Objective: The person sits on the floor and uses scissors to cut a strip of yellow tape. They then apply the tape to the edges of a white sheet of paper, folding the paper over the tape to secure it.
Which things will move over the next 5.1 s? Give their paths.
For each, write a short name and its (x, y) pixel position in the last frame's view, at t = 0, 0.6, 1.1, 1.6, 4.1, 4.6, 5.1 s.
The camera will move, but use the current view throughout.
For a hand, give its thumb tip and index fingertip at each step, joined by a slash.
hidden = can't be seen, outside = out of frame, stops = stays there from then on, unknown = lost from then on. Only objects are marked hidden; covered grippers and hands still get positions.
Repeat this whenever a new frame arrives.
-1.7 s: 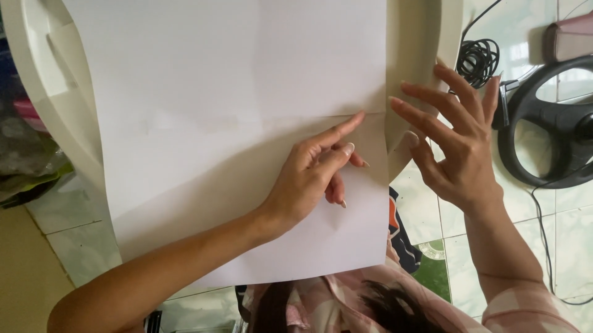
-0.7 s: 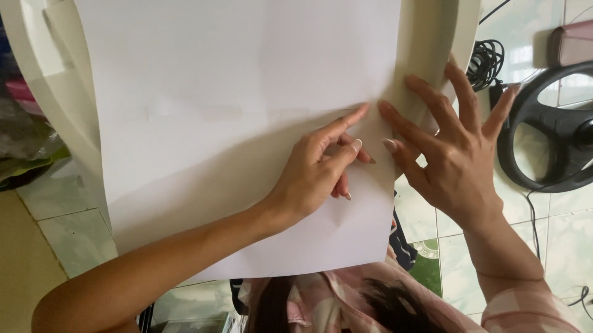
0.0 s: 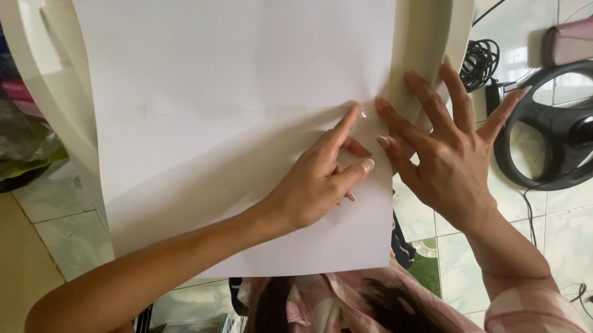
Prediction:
large white taped paper sheet: (241, 111) (241, 111) (241, 111) (241, 111) (289, 44) (258, 56) (257, 78)
left hand: (367, 167)/(357, 105) (366, 164)/(386, 114) (395, 172)/(379, 99) (387, 169)/(363, 92) outside (61, 15)/outside (234, 214)/(249, 179)
right hand: (379, 136)/(381, 104) (399, 136)/(387, 115) (408, 138)/(383, 107) (390, 143)/(372, 108) outside (427, 13)/outside (350, 192)/(310, 118)

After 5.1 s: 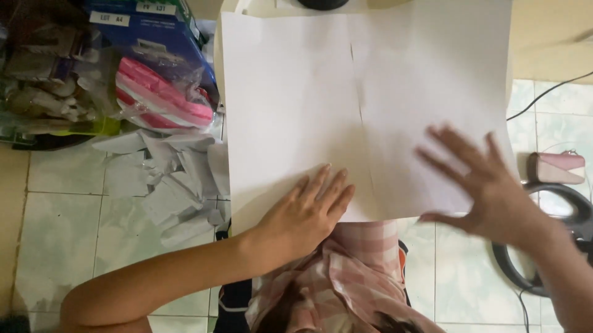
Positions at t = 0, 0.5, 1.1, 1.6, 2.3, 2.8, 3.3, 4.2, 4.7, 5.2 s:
large white taped paper sheet: (361, 116) (356, 116) (348, 127) (368, 80) (362, 90) (377, 77) (348, 123) (350, 129) (383, 124) (409, 120)
left hand: (323, 212)/(351, 183) (275, 208)/(297, 181) (214, 126)/(204, 112) (242, 74)/(231, 75) (235, 72)/(224, 62) (211, 85)/(215, 76) (187, 143)/(205, 135) (218, 130)/(217, 108) (240, 115)/(222, 85) (244, 86)/(241, 69)
right hand: (427, 213)/(422, 145) (440, 220)/(415, 191) (518, 163)/(510, 154) (508, 56)/(517, 40) (486, 61)/(499, 47) (553, 66)/(541, 68) (534, 196)/(523, 188) (484, 161)/(503, 144) unknown

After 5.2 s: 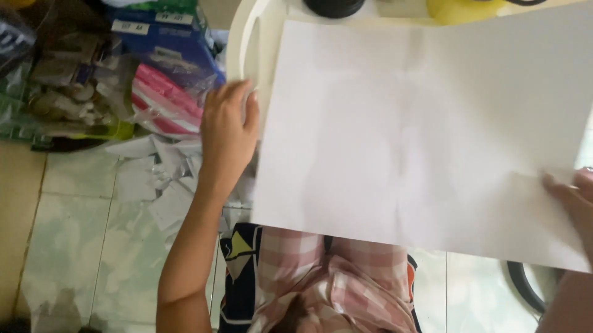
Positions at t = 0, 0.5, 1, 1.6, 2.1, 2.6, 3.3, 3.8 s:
large white taped paper sheet: (412, 137) (376, 149) (363, 140) (357, 145) (364, 97) (362, 92) (361, 83) (361, 83)
left hand: (252, 99)/(249, 83) (251, 150)/(246, 114) (231, 149)/(226, 123) (231, 144)/(227, 109) (235, 104)/(226, 72) (329, 141)/(311, 87) (341, 152)/(332, 99) (344, 158)/(334, 107)
right hand: (550, 181)/(550, 182) (507, 193)/(513, 168) (494, 182)/(509, 145) (500, 168)/(508, 141) (509, 112)/(513, 93) (491, 108)/(500, 83) (370, 153)/(358, 105) (367, 160)/(357, 112)

